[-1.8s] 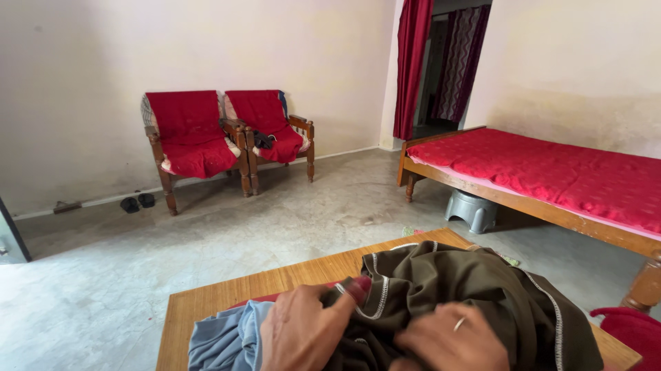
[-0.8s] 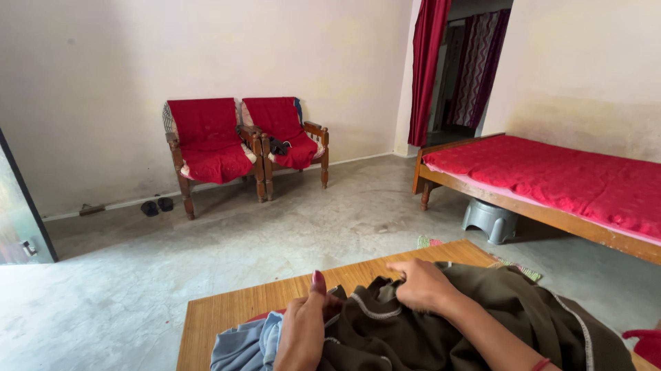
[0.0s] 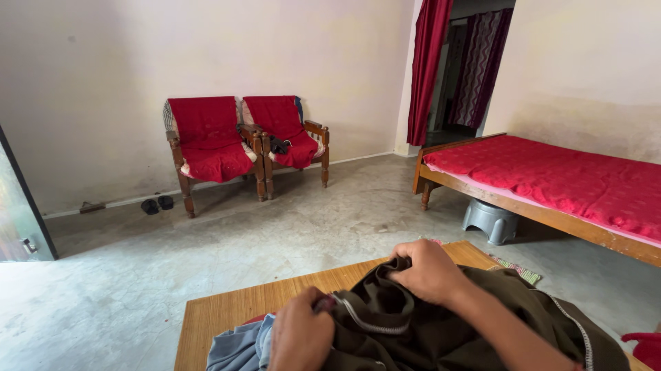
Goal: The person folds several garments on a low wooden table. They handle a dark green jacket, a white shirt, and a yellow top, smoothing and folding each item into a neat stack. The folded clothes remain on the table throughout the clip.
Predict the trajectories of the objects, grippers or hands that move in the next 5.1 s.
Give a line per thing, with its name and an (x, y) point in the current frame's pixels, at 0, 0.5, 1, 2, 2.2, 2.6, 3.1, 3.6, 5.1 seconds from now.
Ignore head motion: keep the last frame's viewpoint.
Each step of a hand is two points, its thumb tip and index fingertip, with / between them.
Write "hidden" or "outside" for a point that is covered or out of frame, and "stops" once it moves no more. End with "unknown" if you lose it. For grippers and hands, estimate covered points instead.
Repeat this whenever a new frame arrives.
dark olive green garment with white stitching: (449, 325) (402, 278) (405, 262) (372, 287) (378, 326) (394, 333) (385, 335) (389, 330) (422, 303)
left hand: (323, 303)/(325, 302) (307, 188)/(304, 187) (416, 223)/(336, 158) (358, 291)/(373, 226) outside/(368, 289) (393, 341)/(377, 287) (344, 321)/(361, 286) (364, 304)/(372, 287) (424, 342)/(423, 243)
right hand: (392, 277)/(394, 264) (387, 172)/(407, 181) (374, 130)/(366, 125) (524, 269)/(527, 269) (552, 332)/(562, 319) (596, 316)/(646, 293) (494, 312)/(491, 308) (449, 319)/(450, 299) (516, 314)/(509, 272)

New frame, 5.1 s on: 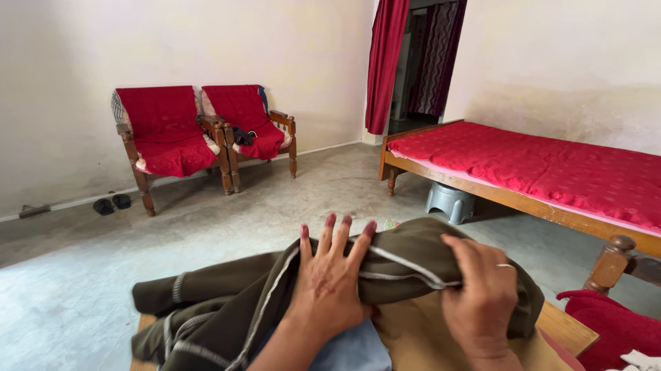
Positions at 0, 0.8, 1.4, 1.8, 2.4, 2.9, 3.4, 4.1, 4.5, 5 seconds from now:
dark olive green garment with white stitching: (372, 273) (378, 268) (374, 266) (358, 238) (363, 291) (370, 304) (374, 299) (386, 293) (387, 307) (369, 298)
left hand: (374, 308)/(372, 217) (332, 284)/(336, 250) (346, 276)/(338, 249) (312, 218)/(314, 212) (342, 339)/(311, 276) (274, 287)/(276, 269) (262, 271)/(246, 279) (275, 344)/(270, 325) (346, 283)/(334, 277) (312, 297)/(293, 228)
right hand: (456, 277)/(448, 239) (418, 277)/(394, 230) (389, 261)/(405, 219) (401, 263)/(395, 226) (380, 319)/(346, 257) (417, 327)/(397, 306) (351, 320)/(351, 257) (353, 315)/(366, 323) (342, 294)/(336, 285) (369, 227)/(375, 221)

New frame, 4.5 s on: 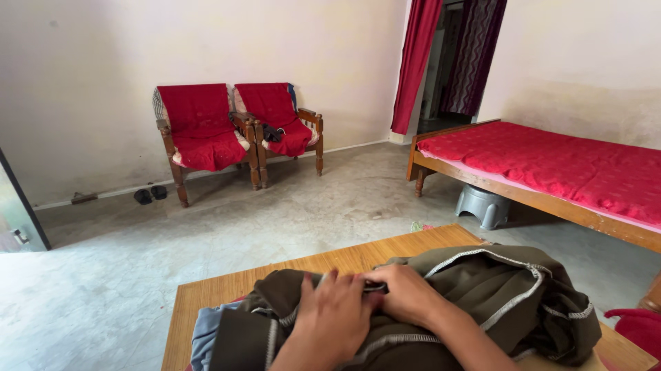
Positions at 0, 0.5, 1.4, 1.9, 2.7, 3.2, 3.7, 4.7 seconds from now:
dark olive green garment with white stitching: (423, 314) (405, 304) (396, 305) (429, 308) (424, 308) (425, 312) (422, 312) (419, 312)
left hand: (382, 287)/(369, 280) (346, 299)/(328, 228) (304, 241)/(298, 232) (326, 267)/(319, 247) (320, 278)/(299, 280) (302, 250)/(283, 275) (316, 266)/(315, 311) (287, 316)/(262, 280)
right hand: (374, 297)/(368, 288) (408, 230)/(414, 224) (397, 265)/(401, 216) (354, 306)/(352, 277) (325, 340)/(334, 274) (356, 273)/(356, 252) (342, 294)/(349, 234) (328, 346)/(322, 281)

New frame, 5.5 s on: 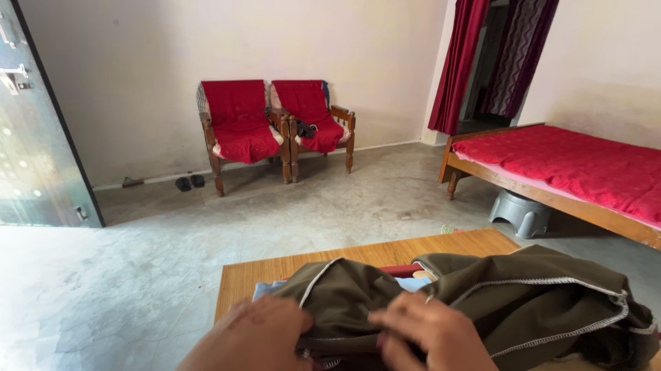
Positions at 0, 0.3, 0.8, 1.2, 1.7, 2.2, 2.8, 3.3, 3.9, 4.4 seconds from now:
dark olive green garment with white stitching: (454, 309) (458, 303) (437, 315) (444, 311) (423, 300) (427, 306) (447, 310) (441, 310) (439, 313) (431, 318)
left hand: (301, 346)/(308, 320) (388, 298)/(366, 275) (404, 288)/(389, 256) (415, 285)/(396, 275) (366, 260)/(365, 255) (294, 242)/(276, 233) (327, 271)/(294, 216) (350, 290)/(338, 265) (367, 291)/(336, 254) (385, 294)/(342, 267)
right hand: (383, 344)/(375, 317) (377, 348)/(379, 300) (438, 265)/(449, 275) (428, 250)/(434, 248) (426, 247)/(408, 254) (421, 246)/(433, 252) (364, 348)/(360, 294) (374, 311)/(357, 257) (372, 306)/(382, 260) (399, 302)/(420, 266)

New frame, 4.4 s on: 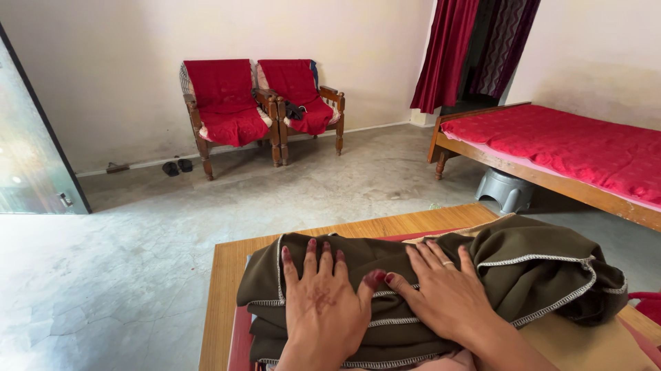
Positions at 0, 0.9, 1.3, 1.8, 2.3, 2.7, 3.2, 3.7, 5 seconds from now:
dark olive green garment with white stitching: (423, 294) (445, 259) (459, 256) (463, 278) (484, 258) (487, 284) (487, 274) (467, 265) (483, 302)
left hand: (377, 271)/(335, 246) (341, 229)/(309, 200) (338, 247)/(313, 216) (322, 214)/(334, 201) (406, 243)/(389, 240) (423, 276)/(362, 221) (378, 227)/(362, 196) (449, 280)/(437, 215) (477, 270)/(443, 237)
right hand: (392, 279)/(412, 243) (420, 241)/(406, 238) (406, 236)/(417, 209) (372, 278)/(373, 253) (458, 247)/(456, 229) (482, 297)/(500, 304) (417, 264)/(432, 240) (518, 265)/(511, 250) (472, 258)/(484, 236)

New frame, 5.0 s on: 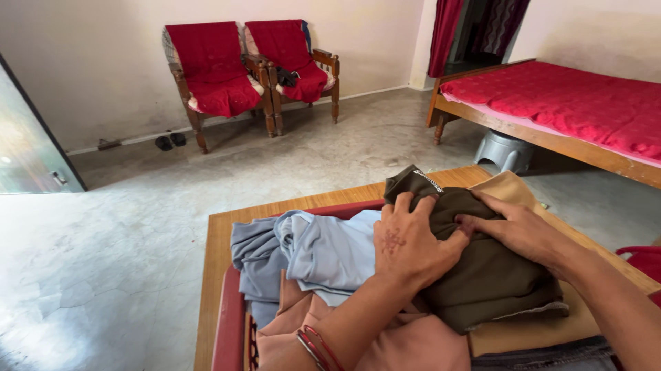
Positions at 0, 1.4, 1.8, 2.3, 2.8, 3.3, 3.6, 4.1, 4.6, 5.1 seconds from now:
dark olive green garment with white stitching: (475, 263) (536, 310) (538, 314) (549, 341) (555, 340) (558, 339) (559, 342) (527, 325) stops
left hand: (468, 230)/(434, 199) outside/(551, 289) outside/(568, 297) (556, 313)/(507, 259) outside/(527, 284) (606, 355)/(531, 270) (610, 359)/(527, 269) outside outside outside
right hand: (465, 220)/(478, 198) (559, 294)/(545, 253) outside/(564, 277) (545, 277)/(529, 252) (566, 317)/(541, 288) (563, 324)/(536, 271) (545, 295)/(542, 254) (617, 356)/(646, 291) outside outside

